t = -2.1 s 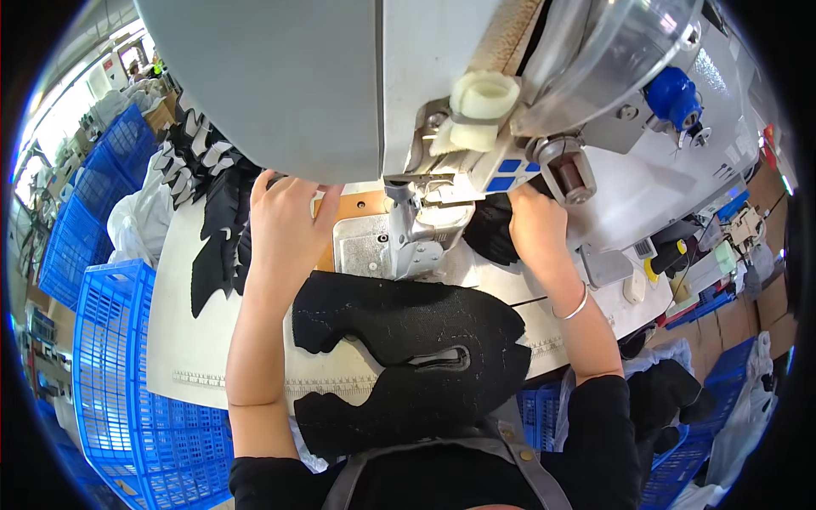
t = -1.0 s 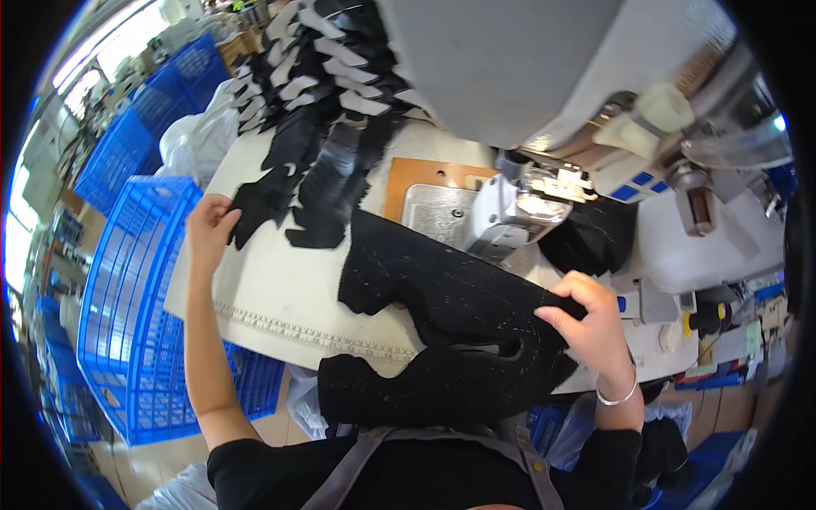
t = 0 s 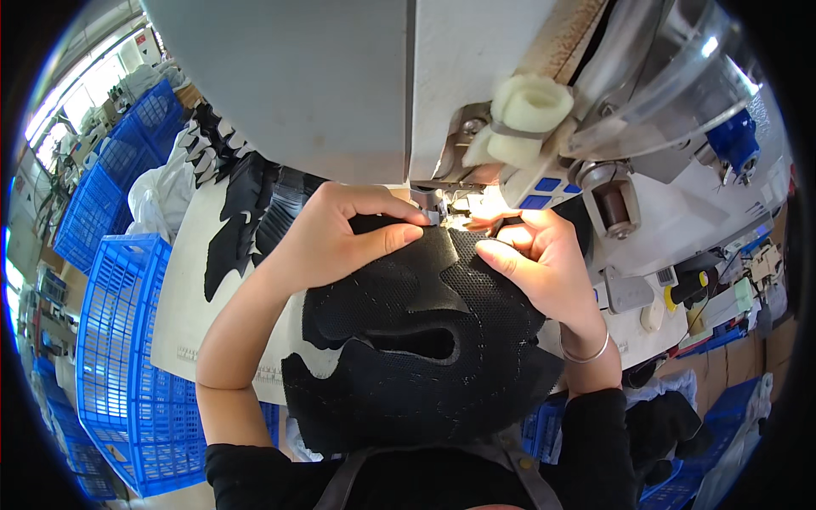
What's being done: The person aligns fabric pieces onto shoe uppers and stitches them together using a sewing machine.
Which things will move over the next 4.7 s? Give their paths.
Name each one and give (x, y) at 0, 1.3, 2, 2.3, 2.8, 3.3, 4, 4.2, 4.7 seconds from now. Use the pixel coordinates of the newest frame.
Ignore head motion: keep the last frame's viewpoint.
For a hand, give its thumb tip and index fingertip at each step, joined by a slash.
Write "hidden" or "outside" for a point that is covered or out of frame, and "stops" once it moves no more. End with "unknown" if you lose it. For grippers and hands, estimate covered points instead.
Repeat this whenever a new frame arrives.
black mesh shoe upper: (465, 334) (460, 311) (437, 276) (399, 288) (421, 316) (433, 307) (458, 280) (462, 250) (487, 230)
black jagged overlay piece: (408, 274) (393, 206) (379, 207) (405, 233) (412, 247) (429, 237) (396, 205) (391, 198) hidden
left hand: (414, 236)/(417, 217) (402, 272)/(424, 254) (377, 253)/(407, 233) (371, 242)/(388, 192) (408, 328)/(396, 231) (399, 324)/(382, 236) (444, 291)/(444, 237) (416, 280)/(436, 233) (388, 245)/(418, 225)
right hand: (478, 250)/(472, 220) (542, 177)/(517, 223) (501, 274)/(522, 228) (496, 260)/(482, 244) (513, 248)/(493, 235) (507, 249)/(494, 227) (486, 252)/(481, 226) (471, 262)/(472, 239) (429, 279)/(443, 255)

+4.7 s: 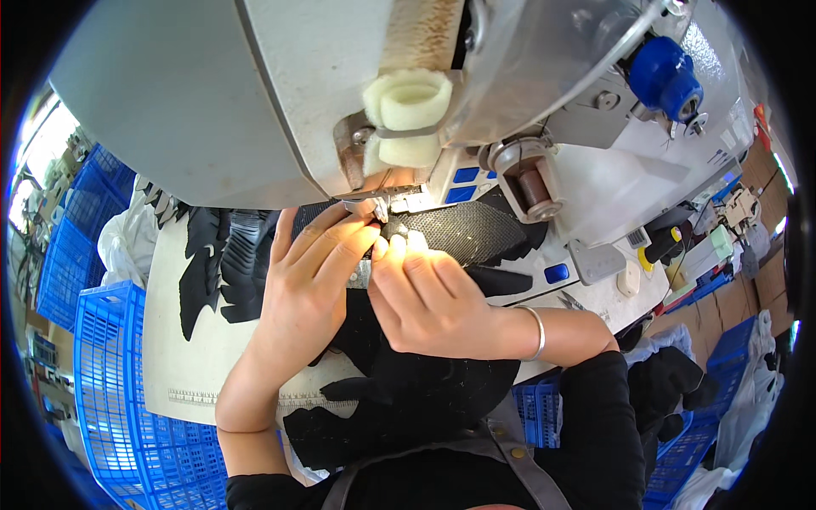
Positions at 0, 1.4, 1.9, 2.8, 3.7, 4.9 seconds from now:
black mesh shoe upper: (427, 229) (413, 248) (388, 283) (345, 281) (417, 262) (403, 264)
black jagged overlay piece: hidden hidden (327, 216) (305, 226) (318, 224) (313, 214)
black curved overlay strip: hidden hidden (248, 275) (247, 278) (374, 278) (387, 308)
left hand: (340, 259)/(365, 235) (362, 248)/(372, 230) (354, 253)/(357, 250) (244, 308)/(234, 307) (384, 315)/(395, 285) (394, 259)/(358, 269)
right hand: (385, 285)/(395, 260) (404, 281)/(407, 278) (438, 278)/(423, 277) (445, 289)/(422, 273) (401, 329)/(396, 326) (419, 304)/(431, 340)

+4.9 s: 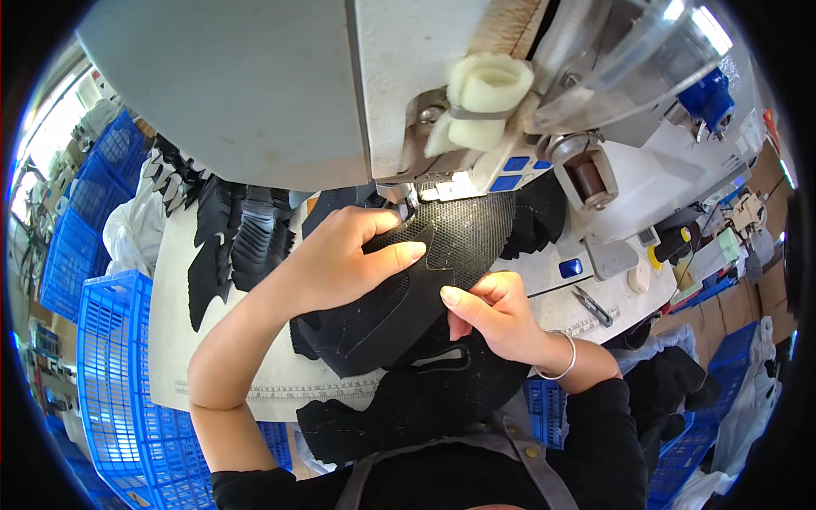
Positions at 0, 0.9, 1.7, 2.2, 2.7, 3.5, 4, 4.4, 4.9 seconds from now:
black mesh shoe upper: (427, 255) (398, 263) (399, 221) (385, 213) (414, 223) (288, 263) hidden hidden hidden
black mesh shoe upper: (440, 376) (440, 376) (440, 376) (440, 376) (440, 376) (440, 376) (440, 376) (440, 376) (422, 336)
black curved overlay strip: (414, 300) (422, 287) (425, 233) (436, 222) (432, 225) hidden hidden hidden hidden
black jagged overlay piece: (208, 278) (208, 278) (208, 278) (208, 278) (208, 278) (208, 278) (208, 278) (208, 278) (194, 288)
left hand: (418, 250)/(380, 259) (416, 226)/(417, 238) (387, 254)/(372, 210) (385, 252)/(406, 233) (376, 223)/(387, 222) (391, 250)/(401, 228) (303, 179)/(310, 170) (228, 250)/(215, 246) (186, 310)/(183, 304)
right hand: (443, 296)/(451, 333) (455, 249)/(467, 285) (437, 236)/(429, 268) (474, 245)/(467, 225) (462, 257)/(452, 244) (496, 208)/(494, 188) (502, 140)/(496, 129) (530, 244)/(520, 218) (468, 339)/(468, 283)

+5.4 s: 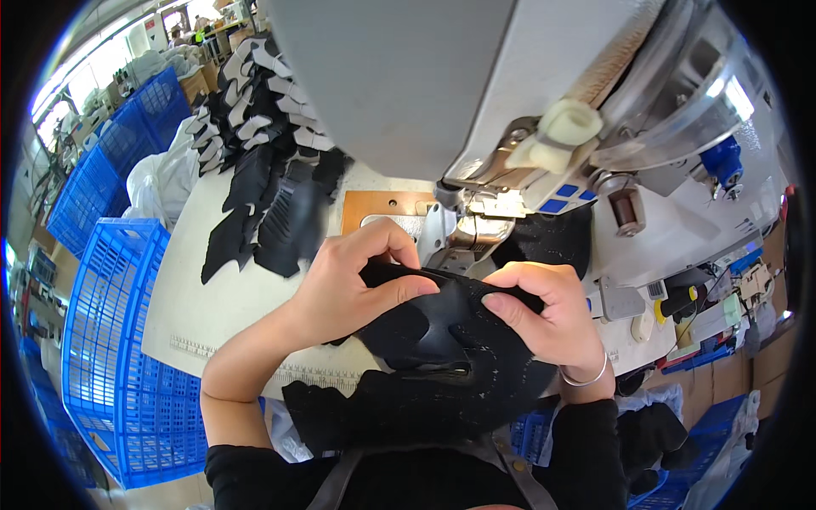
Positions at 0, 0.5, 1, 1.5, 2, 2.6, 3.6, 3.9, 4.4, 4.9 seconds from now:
black mesh shoe upper: (465, 351) (476, 337) (463, 316) (456, 310) (456, 310) (446, 290) (445, 322) (427, 312) (425, 310) (424, 289)
black jagged overlay piece: (433, 319) (440, 267) (430, 237) (425, 200) (437, 201) (460, 210) (438, 240) (440, 234) (447, 228) (437, 212)
left hand: (422, 289)/(408, 273) (434, 232)/(434, 222) (431, 204)/(435, 176) (409, 282)/(440, 249) (423, 270)/(441, 251) (407, 239)/(430, 218) (407, 314)/(415, 228) (398, 305)/(397, 231) (410, 316)/(396, 224) (389, 289)/(383, 210)
right hand: (480, 304)/(484, 290) (495, 260)/(490, 228) (498, 228)/(488, 226) (488, 236)/(490, 215) (535, 192)/(508, 214) (513, 248)/(523, 248) (525, 247)/(514, 233) (517, 247)/(504, 229) (507, 244)/(498, 232) (504, 242)/(499, 220)

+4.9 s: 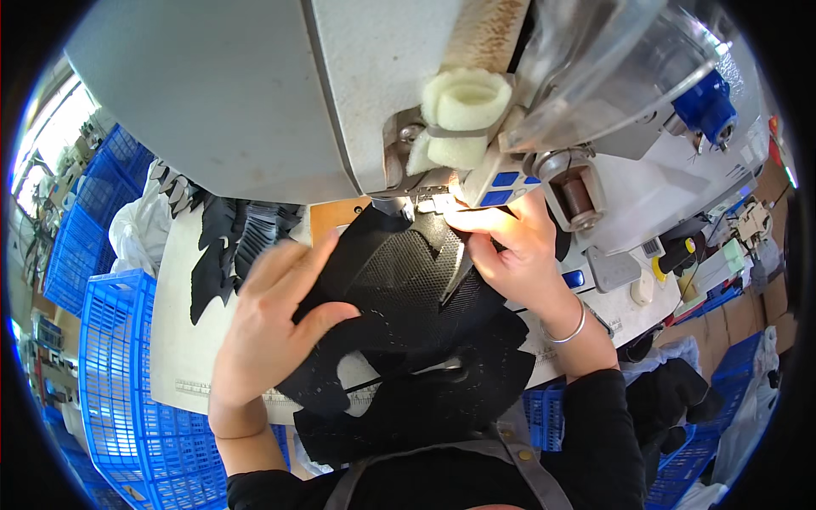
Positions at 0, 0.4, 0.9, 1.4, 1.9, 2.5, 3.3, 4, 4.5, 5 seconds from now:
black mesh shoe upper: (395, 300) (425, 270) (439, 226) (453, 246) (444, 250) (437, 248) (394, 281) (382, 264) (432, 259) (415, 253)
black jagged overlay piece: (370, 232) (338, 216) (342, 209) hidden hidden hidden (347, 212) (339, 217) stops
black curved overlay strip: hidden hidden hidden hidden (257, 270) (257, 270) (255, 264) (254, 260) (377, 295) (362, 288)
left hand: (354, 309)/(332, 231) (413, 299)/(415, 246) (373, 270)/(393, 234) (381, 245)/(391, 223) (396, 255)/(427, 222) (383, 242)/(399, 227) (359, 245)/(363, 243) (255, 278)/(248, 270) (374, 324)/(370, 310) (363, 278)/(372, 264)
right hand: (472, 235)/(458, 215) (457, 253)/(448, 237) (425, 267)/(423, 251) (405, 271)/(408, 243) (442, 303)/(438, 293) (424, 291)/(430, 292) (454, 266)/(438, 253) (425, 393)/(422, 372) (436, 285)/(424, 317) (453, 252)/(429, 296)

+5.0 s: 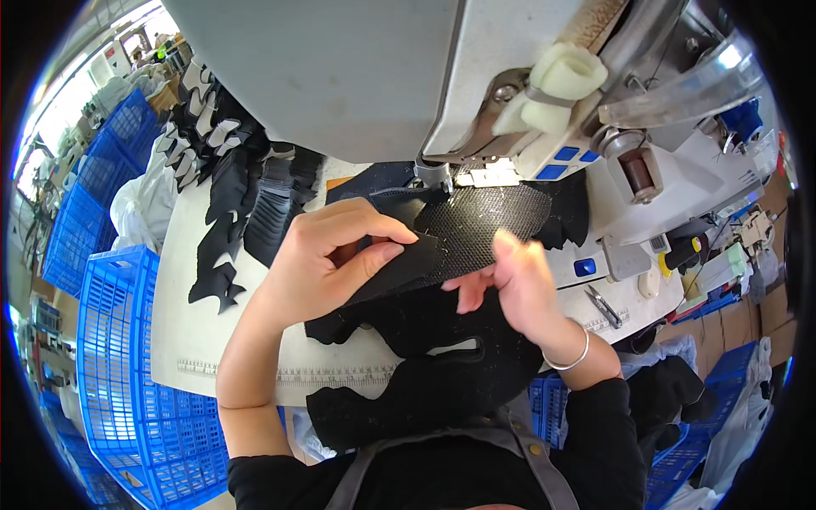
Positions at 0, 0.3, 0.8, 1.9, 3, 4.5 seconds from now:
black mesh shoe upper: (446, 229) (440, 236) (463, 230) (466, 233) (445, 240) (409, 248)
black jagged overlay piece: (370, 185) (378, 181) (366, 196) (372, 200) (350, 190) hidden
black curved overlay strip: (395, 261) (391, 234) (433, 275) (459, 273) (449, 288) (451, 246)
left hand: (390, 253)/(401, 238) (380, 236)/(386, 219) (407, 273)/(422, 261) (436, 284)/(457, 258) (447, 227)/(415, 242) (435, 204)/(415, 197)
right hand: (485, 231)/(456, 274) (510, 191)/(497, 217) (464, 288)/(453, 298) (464, 303)/(456, 308) (474, 272)/(473, 309) (480, 212)/(478, 254)

